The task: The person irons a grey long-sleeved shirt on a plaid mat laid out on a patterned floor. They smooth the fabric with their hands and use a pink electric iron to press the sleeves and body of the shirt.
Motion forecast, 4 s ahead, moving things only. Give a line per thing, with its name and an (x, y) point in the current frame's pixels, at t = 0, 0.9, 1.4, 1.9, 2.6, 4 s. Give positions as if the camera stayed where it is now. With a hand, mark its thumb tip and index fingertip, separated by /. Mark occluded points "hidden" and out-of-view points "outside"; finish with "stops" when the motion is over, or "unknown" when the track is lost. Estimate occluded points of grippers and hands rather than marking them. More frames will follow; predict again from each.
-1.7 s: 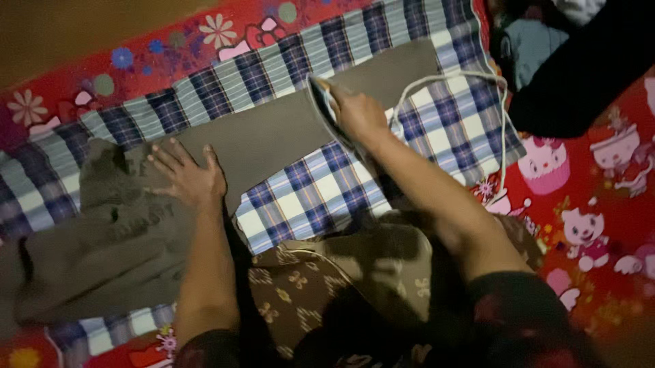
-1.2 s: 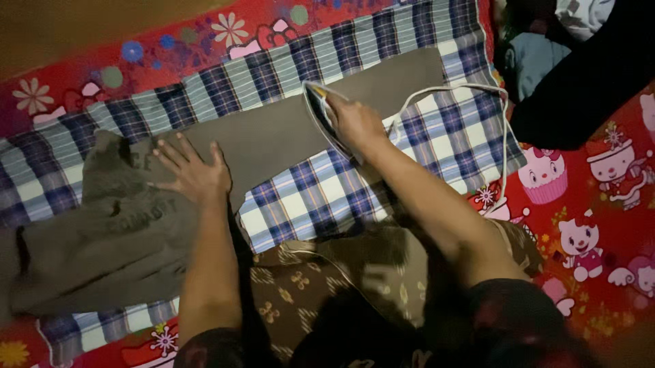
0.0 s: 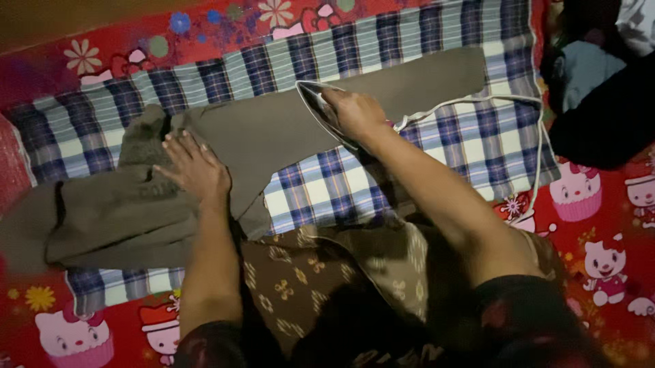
pink and white electric iron: (338, 116) (270, 124) (242, 129) (262, 146) (282, 152) (514, 113)
left hand: (203, 144)/(183, 130) (159, 120)/(140, 109) (163, 121)/(141, 109) (160, 118)/(139, 103) (159, 116)/(140, 104) (151, 110)/(134, 101)
right hand: (326, 111)/(321, 95) (264, 120)/(252, 112) (229, 121)/(216, 111) (255, 142)/(239, 131) (280, 154)/(265, 137) (518, 92)/(528, 82)

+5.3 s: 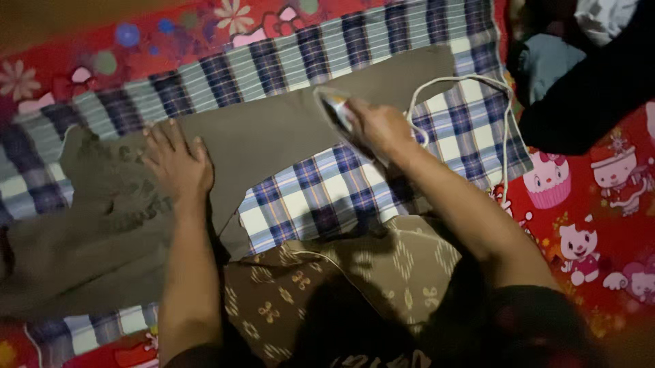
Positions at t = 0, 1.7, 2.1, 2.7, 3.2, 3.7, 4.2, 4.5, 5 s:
pink and white electric iron: (353, 127) (482, 112) stops
grey long-sleeved shirt: (200, 184) (181, 170) (88, 144) (162, 163) (167, 171) (162, 169) stops
left hand: (197, 137)/(170, 119) (83, 142)/(77, 143) (80, 160)/(69, 143) (174, 216)/(164, 205) (235, 224)/(233, 211) (143, 227)/(121, 229) (178, 198)/(168, 214) (150, 200)/(150, 204) (166, 198)/(156, 206)
right hand: (350, 112)/(351, 99) (450, 66)/(449, 57) outside (426, 68)/(423, 70) (429, 63)/(435, 62) (430, 70)/(429, 74) (429, 63)/(435, 65) (430, 51)/(433, 52) (423, 62)/(430, 56)

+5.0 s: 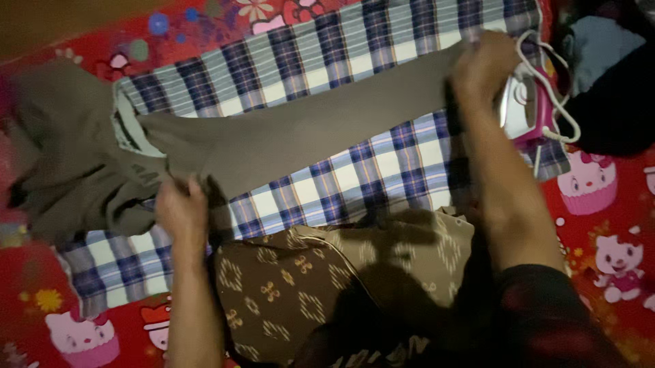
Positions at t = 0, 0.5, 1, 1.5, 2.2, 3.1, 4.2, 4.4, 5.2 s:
pink and white electric iron: (527, 106) (527, 106) (527, 106) (527, 106) (527, 106) (527, 106) (505, 125) (467, 147) (305, 138)
left hand: (197, 179)/(187, 187) (264, 144)/(244, 120) (276, 144)/(255, 121) (220, 133)/(220, 118) (219, 125)/(217, 123) (285, 131)/(264, 105) (293, 149)/(271, 123) (266, 142)/(246, 124) (260, 146)/(240, 125)
right hand: (464, 54)/(472, 48) (443, 83)/(444, 60) (372, 109)/(367, 81) (403, 89)/(406, 63) (405, 91)/(407, 64) (320, 130)/(319, 96) (515, 103)/(538, 92) (476, 127)/(495, 111) (311, 131)/(309, 117)

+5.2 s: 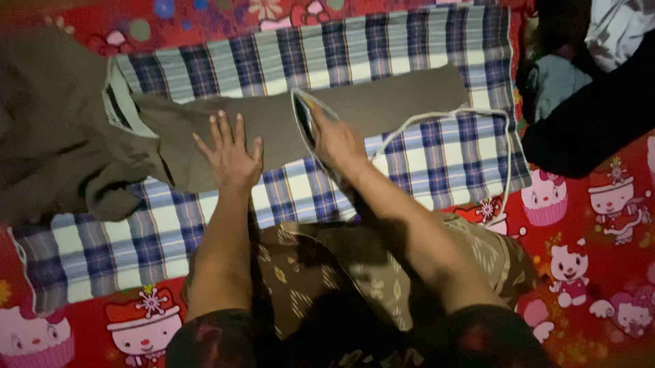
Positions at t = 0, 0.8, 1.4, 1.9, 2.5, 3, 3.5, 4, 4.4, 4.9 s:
pink and white electric iron: (323, 133) (338, 132) (347, 130) (356, 135) (377, 128) (387, 140) (401, 122) (440, 109) (444, 122) (445, 129)
left hand: (258, 138)/(238, 114) (260, 141)/(240, 117) (260, 142)/(239, 118) (259, 142)/(238, 118) (259, 142)/(237, 118) (261, 142)/(237, 118) (347, 124)/(342, 97) stops
right hand: (316, 127)/(314, 113) (333, 124)/(332, 108) (342, 120)/(340, 102) (349, 118)/(352, 103) (375, 112)/(378, 95) (384, 128)/(384, 112) (403, 115)/(403, 98) (445, 97)/(448, 81) (448, 107)/(453, 95) (462, 62)/(473, 67)

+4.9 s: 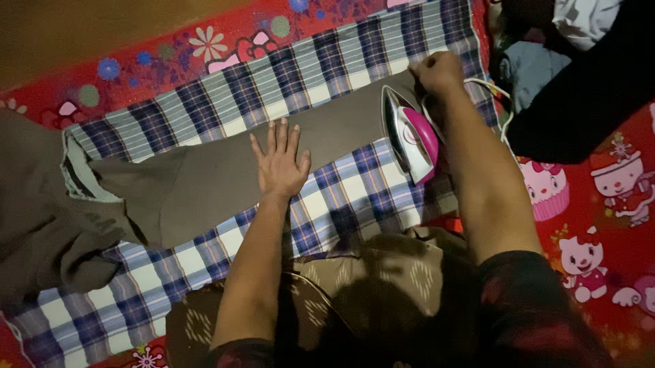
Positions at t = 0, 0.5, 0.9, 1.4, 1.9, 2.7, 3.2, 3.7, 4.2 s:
pink and white electric iron: (410, 136) (410, 136) (410, 136) (403, 118) (412, 113) (409, 119) (390, 124) (378, 121) (377, 134)
left hand: (305, 152)/(295, 126) (304, 150)/(295, 125) (304, 150)/(294, 124) (302, 153)/(292, 127) (303, 153)/(293, 127) (303, 152)/(292, 126) (304, 164)/(289, 134) (163, 232)/(154, 245) (132, 235)/(142, 228)
right hand: (411, 68)/(424, 70) (416, 54)/(426, 57) (425, 61)/(431, 67) (403, 105)/(407, 98) (411, 97)/(417, 87) (410, 105)/(417, 93) (385, 129)/(397, 112) (367, 120)/(385, 107) (359, 148)/(370, 125)

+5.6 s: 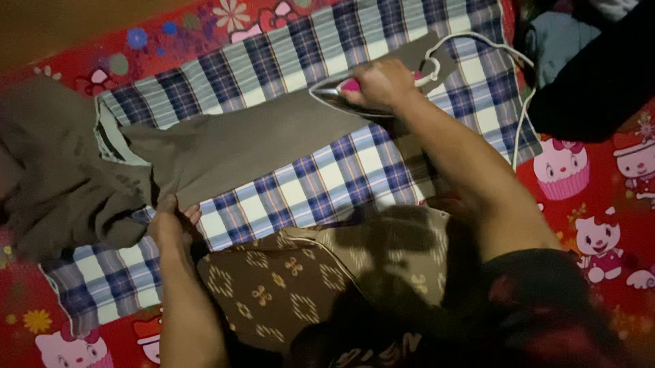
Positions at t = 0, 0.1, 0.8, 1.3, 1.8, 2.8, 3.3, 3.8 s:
pink and white electric iron: (360, 92) (355, 95) (330, 105) (314, 110) (312, 128) (272, 129) (261, 130) (261, 129)
left hand: (170, 197)/(176, 198) (170, 198)/(173, 199) (173, 197)/(181, 196) (171, 196)/(176, 194) (196, 188)/(197, 187) (188, 185)/(192, 182) (191, 183)/(198, 181) (193, 181)/(197, 180)
right hand: (339, 97)/(359, 82) (335, 99)/(355, 85) (315, 111)/(326, 94) (294, 115)/(313, 98) (298, 148)/(297, 120) (258, 140)/(271, 122) (243, 143)/(258, 125) (242, 136)/(253, 121)

